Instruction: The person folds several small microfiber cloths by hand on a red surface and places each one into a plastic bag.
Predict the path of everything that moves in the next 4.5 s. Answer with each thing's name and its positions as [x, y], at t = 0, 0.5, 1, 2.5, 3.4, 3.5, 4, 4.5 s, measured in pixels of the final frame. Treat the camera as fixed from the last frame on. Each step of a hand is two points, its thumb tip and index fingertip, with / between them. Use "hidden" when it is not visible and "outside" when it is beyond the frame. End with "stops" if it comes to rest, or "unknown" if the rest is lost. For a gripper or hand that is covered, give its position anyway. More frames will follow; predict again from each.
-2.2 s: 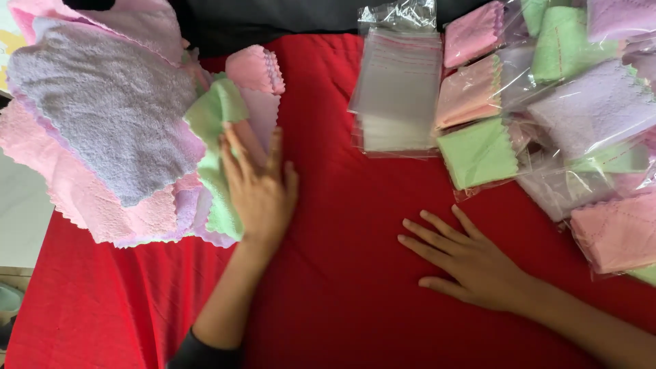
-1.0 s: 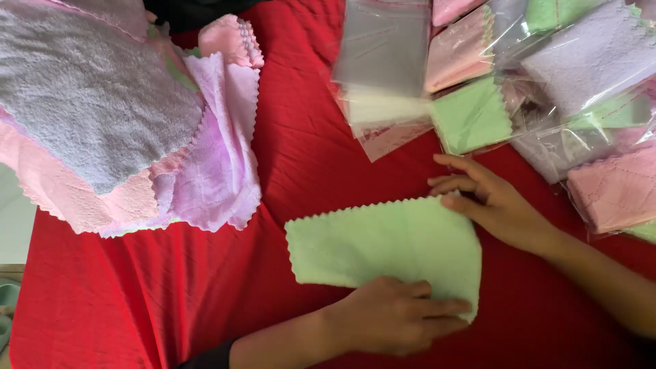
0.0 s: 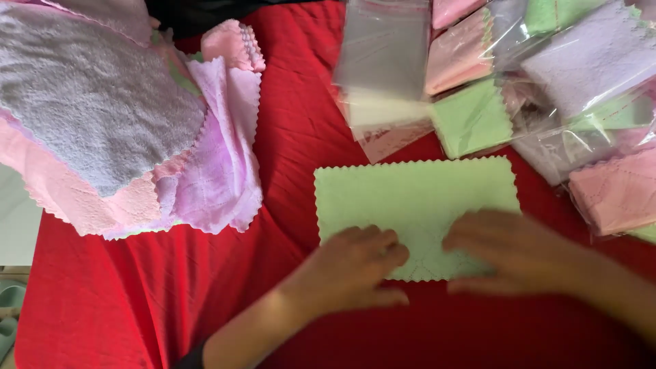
green and pink cloth: [416, 215] [412, 219] [413, 244] [454, 247] [454, 248] [454, 248] [423, 249] [418, 244]
left hand: [406, 299]/[393, 260] [331, 265]/[345, 267] [410, 240]/[397, 191] [432, 252]/[457, 224] [442, 286]/[444, 215] [442, 300]/[444, 215] [404, 198]/[402, 194] [397, 189]/[392, 184]
right hand: [450, 291]/[447, 251] [517, 278]/[493, 271] [428, 268]/[419, 213] [477, 216]/[464, 175] [491, 238]/[521, 252] [485, 237]/[512, 247] [416, 231]/[421, 232] [417, 310]/[399, 269]

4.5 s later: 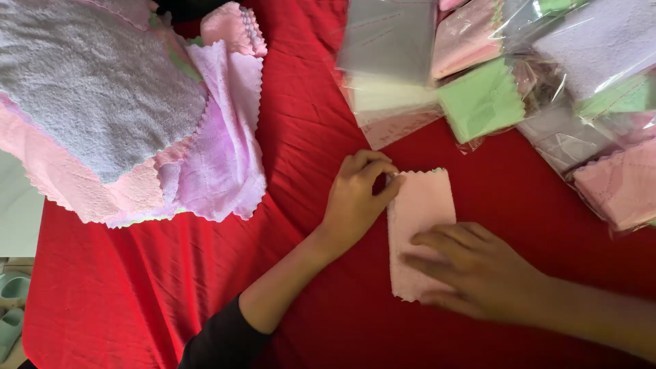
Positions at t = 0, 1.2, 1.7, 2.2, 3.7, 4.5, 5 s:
green and pink cloth: [422, 234] [423, 239] [434, 219] [431, 216] [427, 217] [463, 226] [461, 223]
clear plastic bag: [394, 120] [394, 120] [394, 120] [394, 120] [379, 169] [424, 235] [406, 255]
left hand: [400, 178]/[395, 174] [427, 263]/[437, 185] [402, 275]/[400, 256] [425, 243]/[434, 230] [370, 164]/[380, 136] [475, 301]/[459, 240] [408, 238]/[412, 220]
right hand: [421, 299]/[403, 259] [469, 270]/[436, 260] [471, 227]/[452, 223] [463, 218]/[474, 214] [434, 220]/[443, 152] [457, 216]/[454, 201] [463, 221]/[455, 176]

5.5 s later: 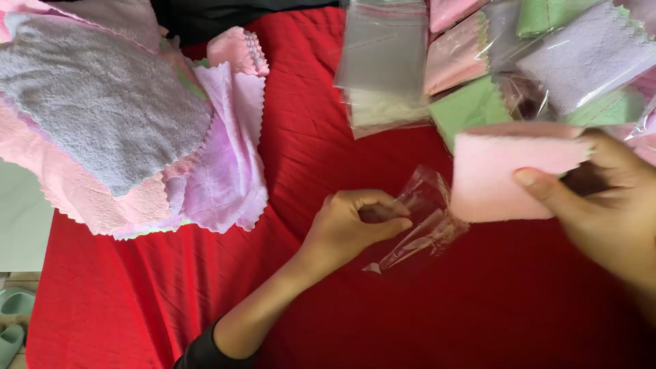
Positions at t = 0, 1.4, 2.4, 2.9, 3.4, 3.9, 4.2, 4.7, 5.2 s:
green and pink cloth: [512, 174] [467, 221] [443, 235] [425, 225] [428, 169] [424, 175] [420, 178] [422, 182] [420, 186]
clear plastic bag: [418, 225] [408, 244] [392, 253] [374, 248] [370, 139] [371, 136] [374, 135] [376, 144] [383, 169]
left hand: [409, 224]/[406, 216] [417, 234]/[424, 211] [417, 238]/[418, 210] [386, 190]/[395, 195] [397, 190]/[394, 175] [407, 196]/[397, 176] [416, 210]/[405, 182] [392, 204]/[392, 205] [419, 215]/[408, 185]
right hand: [524, 172]/[534, 141] [477, 219]/[469, 209] [447, 241]/[434, 201] [438, 211]/[426, 197] [446, 184]/[439, 169] [441, 189]/[442, 194] [438, 198]/[436, 198] [439, 197]/[434, 192] [435, 203]/[432, 198]

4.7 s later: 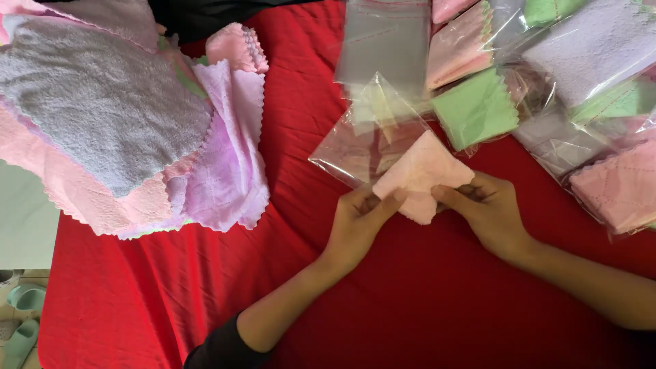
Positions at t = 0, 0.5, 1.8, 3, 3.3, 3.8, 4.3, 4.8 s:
green and pink cloth: [423, 176] [421, 180] [404, 212] [423, 190] [421, 203] [422, 213] [412, 188] [409, 188]
clear plastic bag: [376, 138] [383, 164] [410, 211] [441, 173] [444, 186] [432, 194] [405, 170] [402, 168]
left hand: [394, 200]/[394, 200] [420, 210]/[409, 180] [393, 196]/[393, 171] [409, 204]/[394, 168] [413, 215]/[402, 184] [396, 192]/[401, 193] [398, 201]/[405, 164] [417, 232]/[400, 169]
right hand: [441, 191]/[436, 186] [438, 198]/[434, 193] [434, 206]/[437, 196] [460, 185]/[451, 188] [457, 192]/[458, 216] [449, 196]/[442, 188] [431, 203]/[428, 162] [415, 211]/[413, 165]

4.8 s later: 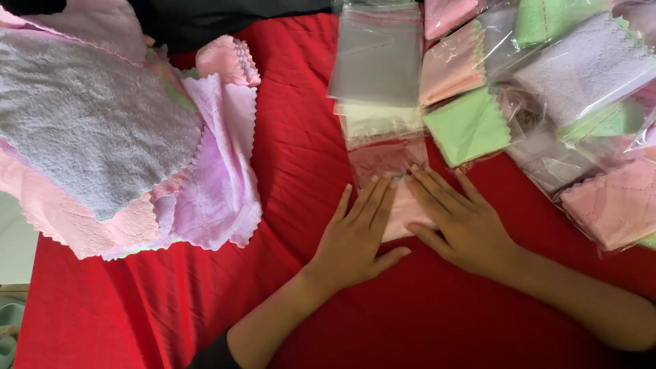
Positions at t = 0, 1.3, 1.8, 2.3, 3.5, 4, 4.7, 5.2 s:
green and pink cloth: [405, 208] [607, 221] stops
clear plastic bag: [397, 188] [597, 219] stops
lilac and pink cloth: [220, 171] [220, 171] [220, 171] [211, 174] [429, 269] [432, 269] [426, 271] [425, 270]
clear plastic bag: hidden hidden hidden hidden [415, 212] [407, 221] [389, 63] [376, 74]
left hand: [412, 249]/[395, 186] [418, 261]/[416, 203] [400, 233]/[391, 186] [266, 154]/[253, 138] [375, 229]/[390, 229] [379, 214]/[372, 187] [357, 64]/[355, 63] [387, 175]/[383, 163]

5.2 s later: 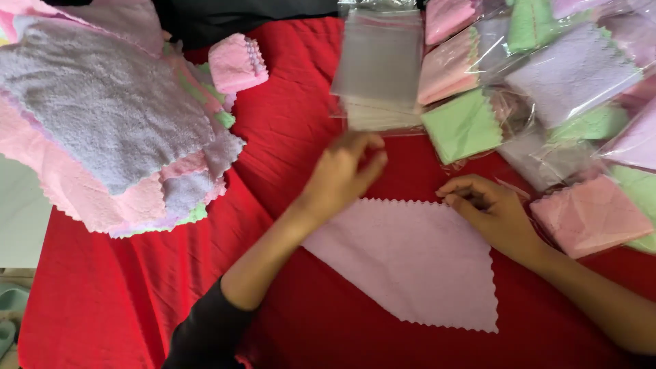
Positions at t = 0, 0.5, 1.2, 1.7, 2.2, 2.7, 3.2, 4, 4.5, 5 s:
lilac and pink cloth: [415, 258] [413, 251] [396, 216] [396, 218] [390, 242] [390, 237] [390, 241] [433, 240] [437, 241] [424, 239]
left hand: [383, 166]/[380, 154] [330, 214]/[317, 208] [398, 270]/[399, 251] [351, 239]/[363, 231] [355, 301]/[353, 258] [363, 241]/[349, 197] [305, 229]/[286, 243] [420, 236]/[429, 210] [447, 233]/[446, 224] [386, 228]/[407, 210]
right hand: [452, 198]/[442, 190] [466, 199]/[459, 184] [414, 288]/[411, 255] [448, 282]/[412, 257] [457, 311]/[434, 270] [416, 233]/[407, 191] [428, 236]/[422, 186] [472, 196]/[456, 168] [480, 192]/[460, 171] [420, 254]/[417, 206]

